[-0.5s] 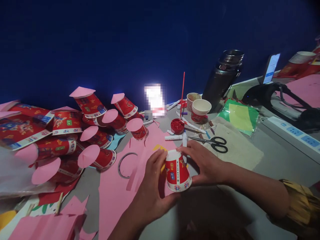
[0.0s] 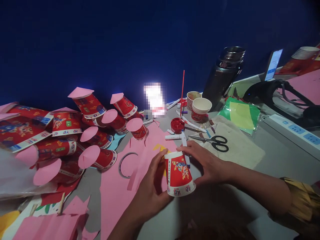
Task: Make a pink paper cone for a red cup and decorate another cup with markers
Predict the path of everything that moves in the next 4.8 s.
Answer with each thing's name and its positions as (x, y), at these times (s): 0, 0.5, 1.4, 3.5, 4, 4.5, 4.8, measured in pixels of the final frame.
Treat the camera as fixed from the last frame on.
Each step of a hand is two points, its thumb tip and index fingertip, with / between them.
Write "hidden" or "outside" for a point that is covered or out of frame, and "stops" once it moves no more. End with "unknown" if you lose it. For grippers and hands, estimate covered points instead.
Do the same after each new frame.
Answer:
red printed paper cup with white base: (179, 174) (168, 167) (146, 159) (156, 155) stops
left hand: (177, 190)/(166, 152) (170, 183)/(155, 149) (148, 179)/(154, 149) unknown
right hand: (187, 188)/(176, 150) (186, 184)/(178, 146) (187, 163)/(178, 148) (181, 174)/(177, 163) (183, 175)/(177, 164) (182, 175)/(175, 162) (182, 175)/(175, 162)

